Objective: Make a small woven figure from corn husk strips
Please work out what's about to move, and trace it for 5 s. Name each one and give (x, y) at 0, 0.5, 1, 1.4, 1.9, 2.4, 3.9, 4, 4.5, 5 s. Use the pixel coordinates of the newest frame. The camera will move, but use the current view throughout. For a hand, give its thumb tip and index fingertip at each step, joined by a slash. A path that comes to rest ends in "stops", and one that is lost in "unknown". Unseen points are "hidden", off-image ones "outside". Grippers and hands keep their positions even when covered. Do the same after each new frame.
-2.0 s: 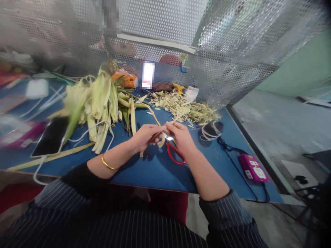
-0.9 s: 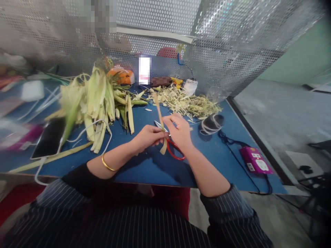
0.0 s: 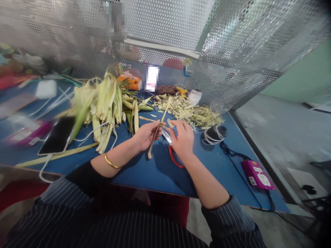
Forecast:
woven corn husk strips: (160, 124) (161, 122) (161, 122) (160, 124) (167, 129) (168, 136) (164, 128) (162, 129) (168, 132) (163, 123)
left hand: (161, 122)/(165, 125) (160, 121)/(165, 122) (161, 125)/(164, 122) (160, 125)/(164, 122) (167, 127)/(170, 131) (170, 137)/(169, 141) (165, 126)/(166, 129) (164, 126)/(164, 130) (170, 132)/(170, 136) (163, 123)/(169, 122)
right hand: (170, 129)/(169, 126) (153, 139)/(159, 146) (158, 140)/(160, 147) (157, 143)/(160, 149) (174, 124)/(170, 126) (172, 126)/(177, 134) (164, 132)/(165, 139) (163, 134)/(165, 140) (170, 127)/(170, 131) (169, 128)/(170, 133)

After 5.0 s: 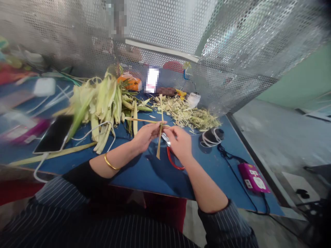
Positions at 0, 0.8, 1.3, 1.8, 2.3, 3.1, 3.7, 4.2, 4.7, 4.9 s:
woven corn husk strips: (162, 124) (170, 123) (164, 127) (160, 129) (166, 146) (155, 130) (160, 132) (164, 132) (164, 128) (157, 125)
left hand: (161, 124)/(167, 124) (155, 114)/(158, 112) (165, 129)/(166, 126) (161, 127)/(162, 126) (174, 151)/(172, 155) (154, 120)/(160, 123) (158, 122)/(163, 127) (163, 128)/(166, 130) (164, 129)/(163, 128) (160, 124)/(158, 124)
right hand: (167, 130)/(168, 134) (174, 127)/(170, 128) (169, 132)/(167, 130) (164, 136)/(165, 138) (162, 135)/(163, 137) (156, 143)/(156, 141) (164, 134)/(163, 135) (168, 129)/(168, 131) (167, 129)/(167, 133) (166, 134)/(163, 132)

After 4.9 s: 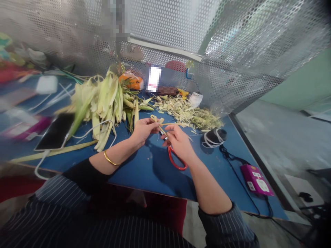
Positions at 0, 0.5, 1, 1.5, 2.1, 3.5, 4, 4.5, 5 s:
woven corn husk strips: (159, 124) (166, 130) (168, 133) (163, 129) (164, 132) (165, 139) (170, 148) (170, 149) (169, 138)
left hand: (161, 124)/(159, 123) (166, 134)/(167, 135) (168, 137)/(167, 139) (164, 130)/(161, 124) (166, 134)/(163, 130) (164, 142)/(166, 136) (167, 152)/(171, 155) (172, 152)/(169, 154) (172, 141)/(169, 145)
right hand: (167, 134)/(165, 132) (170, 130)/(168, 131) (169, 129)/(171, 134) (172, 131)/(170, 128) (180, 124)/(177, 131) (167, 132)/(167, 136) (178, 126)/(177, 132) (173, 128)/(169, 128) (171, 127)/(173, 134)

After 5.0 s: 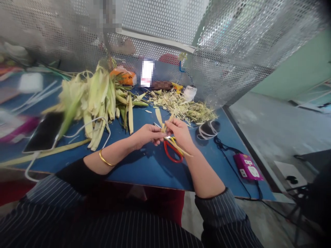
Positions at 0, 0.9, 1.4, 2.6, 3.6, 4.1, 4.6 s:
woven corn husk strips: (164, 132) (152, 118) (156, 121) (161, 129) (163, 133) (166, 136) (162, 129)
left hand: (167, 135)/(163, 140) (156, 115)/(157, 117) (160, 120)/(161, 122) (164, 134)/(162, 135) (166, 138)/(162, 143) (169, 135)/(166, 143) (165, 125)/(166, 133)
right hand: (165, 121)/(168, 128) (144, 143)/(146, 149) (162, 123)/(162, 125) (162, 125)/(162, 130) (161, 127)/(164, 132) (165, 124)/(168, 129) (176, 116)/(173, 117)

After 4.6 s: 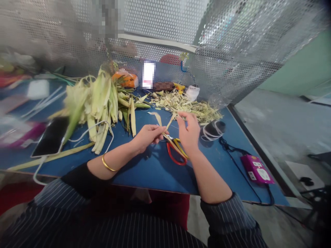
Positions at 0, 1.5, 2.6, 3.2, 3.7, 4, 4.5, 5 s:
woven corn husk strips: (165, 131) (158, 123) (159, 123) (161, 125) (159, 125) (158, 124) (167, 116) (164, 120)
left hand: (168, 127)/(169, 135) (161, 120)/(163, 123) (162, 124)/(164, 123) (162, 125)/(163, 128) (162, 125)/(164, 125) (161, 124)/(162, 125) (147, 109)/(153, 111) (163, 121)/(163, 116)
right hand: (178, 118)/(175, 119) (172, 123)/(170, 124) (167, 122)/(166, 127) (169, 121)/(169, 124) (156, 130)/(158, 137) (155, 132)/(158, 139) (171, 122)/(167, 125) (169, 125)/(165, 127)

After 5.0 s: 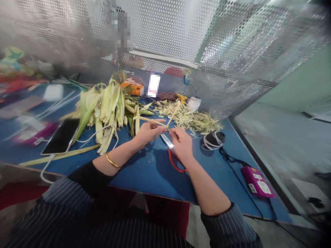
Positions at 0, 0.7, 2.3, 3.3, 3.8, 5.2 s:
woven corn husk strips: (167, 127) (160, 126) (155, 130) (166, 135) stops
left hand: (166, 128)/(166, 123) (162, 124)/(163, 126) (156, 123)/(160, 126) (167, 132)/(167, 134) (168, 137)/(170, 133) (171, 143)/(170, 143)
right hand: (171, 132)/(168, 134) (166, 136)/(165, 138) (158, 143)/(154, 139) (169, 135)/(168, 134) (171, 134)/(171, 134) (170, 132)/(171, 137)

